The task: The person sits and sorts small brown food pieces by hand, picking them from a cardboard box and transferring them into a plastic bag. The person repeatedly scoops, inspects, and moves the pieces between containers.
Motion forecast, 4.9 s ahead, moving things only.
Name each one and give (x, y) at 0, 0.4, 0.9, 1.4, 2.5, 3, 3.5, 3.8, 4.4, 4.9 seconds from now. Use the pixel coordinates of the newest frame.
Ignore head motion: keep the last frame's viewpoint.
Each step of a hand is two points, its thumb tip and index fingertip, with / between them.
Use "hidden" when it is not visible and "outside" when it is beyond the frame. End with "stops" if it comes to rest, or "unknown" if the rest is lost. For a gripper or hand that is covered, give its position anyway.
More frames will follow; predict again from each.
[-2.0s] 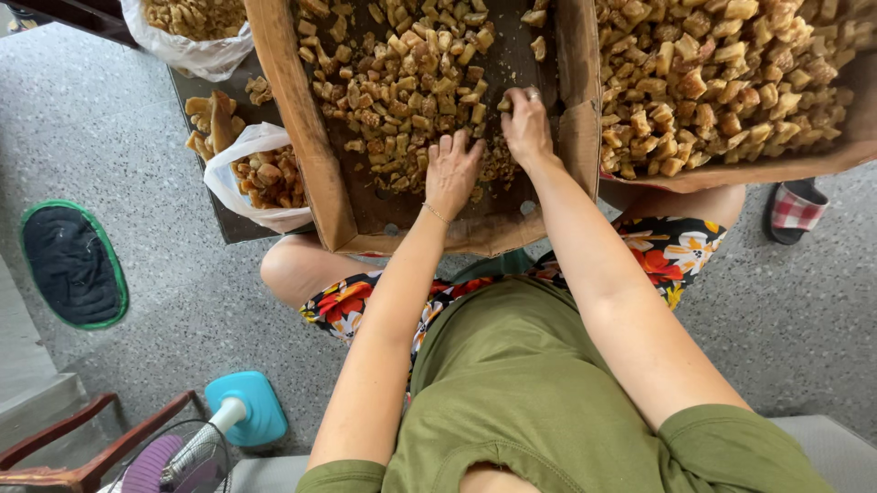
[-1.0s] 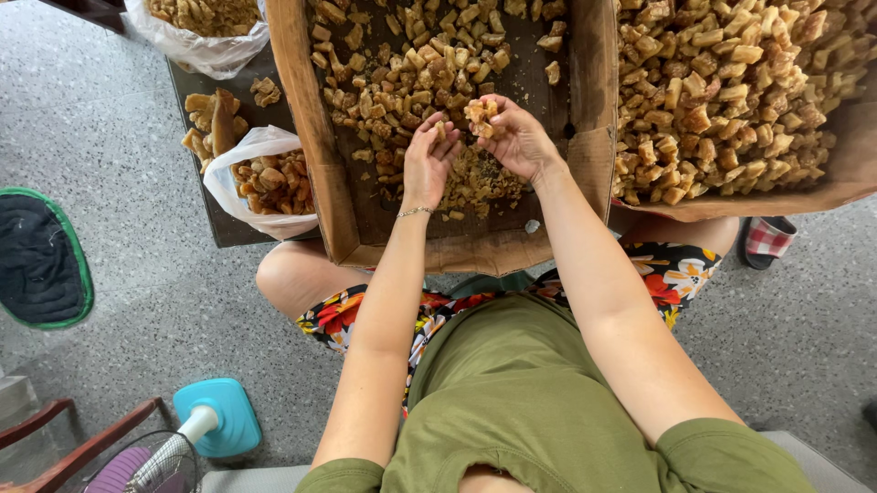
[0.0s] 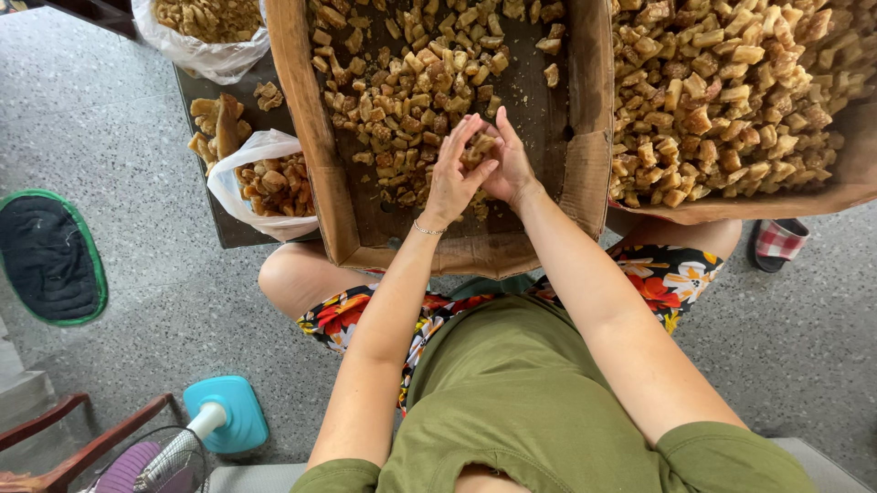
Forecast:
handful of brown food pieces: (480, 147) (512, 124) (512, 121) (477, 134) (477, 139) (481, 140) (480, 133) (471, 145) (477, 139) (481, 135)
left hand: (486, 157)/(474, 121) (450, 93)/(422, 44) (441, 76)/(442, 79) (464, 114)/(465, 100) (476, 121)/(458, 121) (475, 126)/(466, 106) (451, 119)/(455, 111) (451, 118)/(450, 107) (461, 133)/(454, 116) (446, 123)/(452, 122)
right hand: (506, 109)/(469, 120) (541, 94)/(515, 91) (535, 88)/(512, 85) (497, 98)/(460, 107) (484, 114)/(476, 100) (489, 110)/(476, 111) (498, 114)/(484, 103) (473, 119)/(464, 115) (480, 114)/(475, 111) (494, 112)/(481, 99)

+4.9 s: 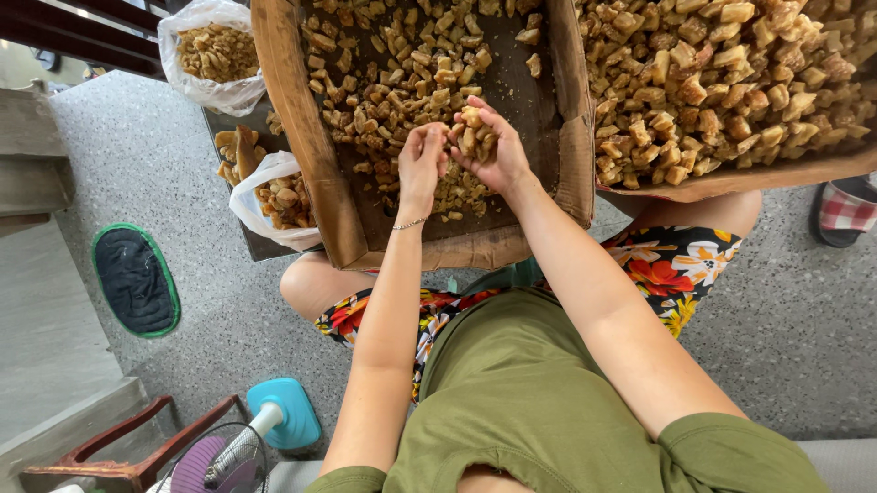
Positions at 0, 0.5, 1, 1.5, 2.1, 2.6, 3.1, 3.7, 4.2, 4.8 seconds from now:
handful of brown food pieces: (474, 136) (477, 133) (494, 130) (485, 126) (490, 125) (568, 61) hidden hidden hidden hidden
handful of brown food pieces: hidden hidden hidden hidden hidden hidden hidden hidden (447, 137) (513, 119)
left hand: (436, 128)/(445, 126) (407, 128)/(403, 109) (448, 94)/(443, 65) (443, 96)/(446, 74) (425, 149)/(426, 136) (410, 161)/(405, 148) (355, 175)/(337, 166) (399, 117)/(367, 90) (438, 119)/(446, 92) (409, 106)/(404, 79)
right hand: (484, 112)/(471, 101) (497, 102)/(476, 96) (514, 101)/(494, 93) (520, 92)/(486, 86) (522, 92)/(487, 86) (618, 26)/(568, 26) outside (485, 121)/(483, 115) (492, 98)/(460, 107) (533, 86)/(514, 92)

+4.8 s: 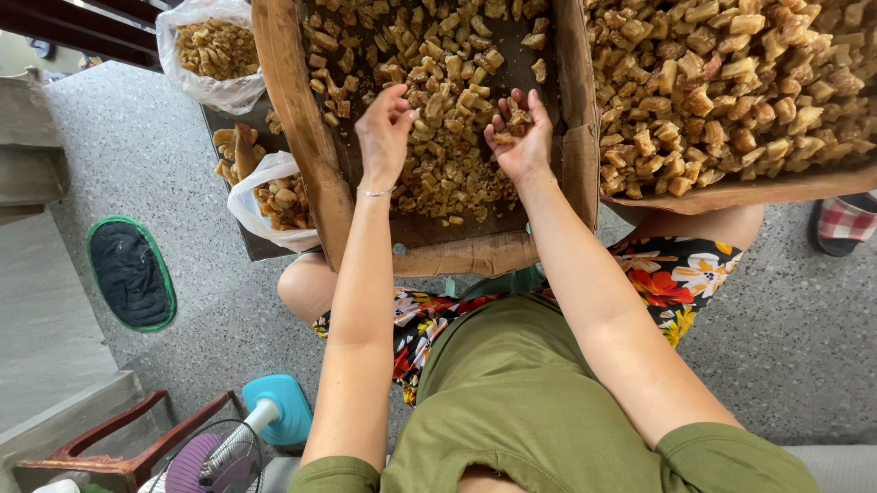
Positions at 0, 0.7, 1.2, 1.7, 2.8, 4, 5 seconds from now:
handful of brown food pieces: (514, 123) (491, 125) (483, 123) (483, 128) (482, 140) (475, 141) hidden
left hand: (410, 108)/(405, 80) (454, 131)/(450, 111) (462, 153)/(459, 102) (413, 150)/(416, 138) (482, 156)/(471, 117) (442, 145)/(427, 120) (407, 161)/(382, 140)
right hand: (534, 91)/(516, 96) (520, 93)/(492, 96) (516, 94)/(483, 87) (495, 107)/(481, 97) (499, 103)/(466, 107) (494, 104)/(463, 113) unknown

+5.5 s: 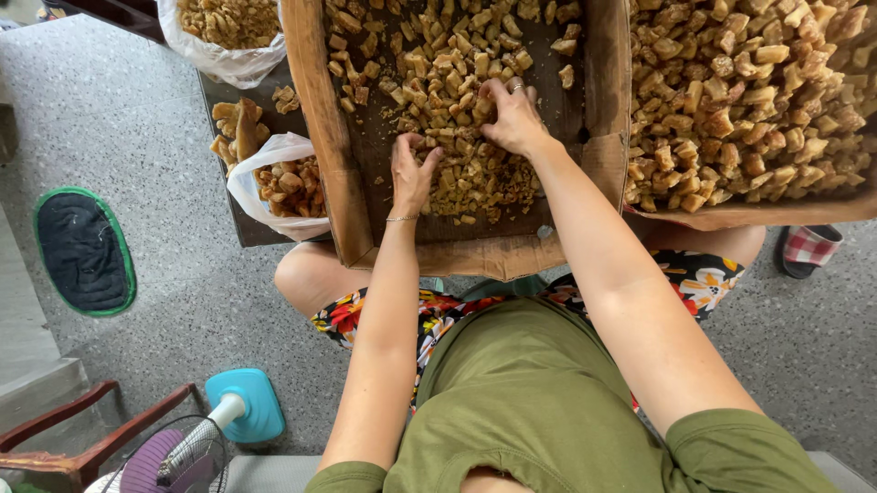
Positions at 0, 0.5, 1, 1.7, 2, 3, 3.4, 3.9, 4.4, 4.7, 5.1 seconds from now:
handful of brown food pieces: hidden hidden (423, 151) (501, 134) (495, 131) (517, 132) (519, 130) (523, 127) (509, 130) (523, 121) hidden
left hand: (440, 147)/(418, 134) (433, 146)/(422, 133) (405, 122)/(426, 117) (492, 79)/(508, 75) (462, 85)/(480, 74) (428, 130)/(426, 107) (463, 128)/(469, 96) (455, 130)/(447, 116) (492, 130)/(494, 97) (430, 149)/(429, 130) (421, 153)/(418, 135)
right hand: (485, 134)/(483, 94) (488, 143)/(471, 112) (522, 99)/(514, 75) (539, 97)/(489, 91) (536, 98)/(488, 90) (570, 99)/(514, 95) (550, 92)/(521, 93) (554, 94)/(526, 85) (540, 101)/(505, 86) (557, 82)/(529, 82) unknown

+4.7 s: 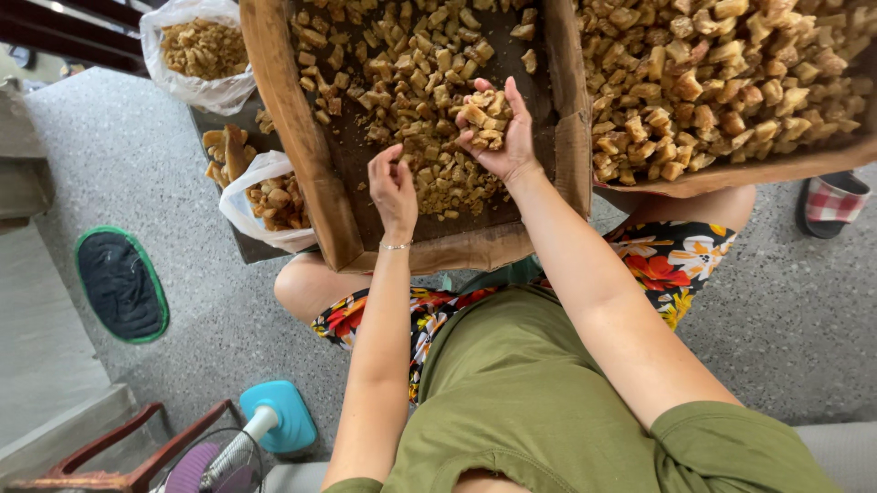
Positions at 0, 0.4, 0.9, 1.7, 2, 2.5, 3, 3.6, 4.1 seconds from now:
handful of brown food pieces: hidden hidden hidden hidden hidden (470, 114) (479, 110) (497, 104) (482, 120)
left hand: (402, 158)/(398, 140) (396, 162)/(390, 146) (395, 161)/(390, 146) (475, 87)/(472, 51) (437, 60)/(442, 45) (471, 85)/(475, 85) (425, 72)/(432, 67) (432, 122)/(429, 93) (479, 101)/(485, 84)

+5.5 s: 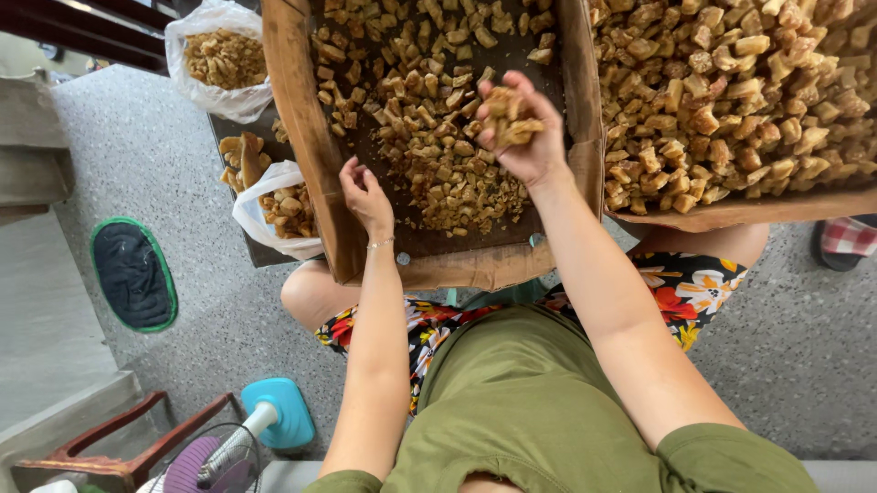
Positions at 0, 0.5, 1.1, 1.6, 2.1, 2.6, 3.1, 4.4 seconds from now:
loose pile of brown food pieces: (436, 123) (436, 123) (436, 123) (426, 72) (432, 73) (427, 55) (430, 47) (425, 64)
left hand: (368, 171)/(355, 157) (369, 162)/(351, 149) (357, 111)/(328, 98) (381, 52)/(373, 29) (399, 36)/(399, 28) outside outside outside
right hand: (525, 81)/(509, 77) outside (472, 45)/(486, 7) outside (442, 4)/outside unknown

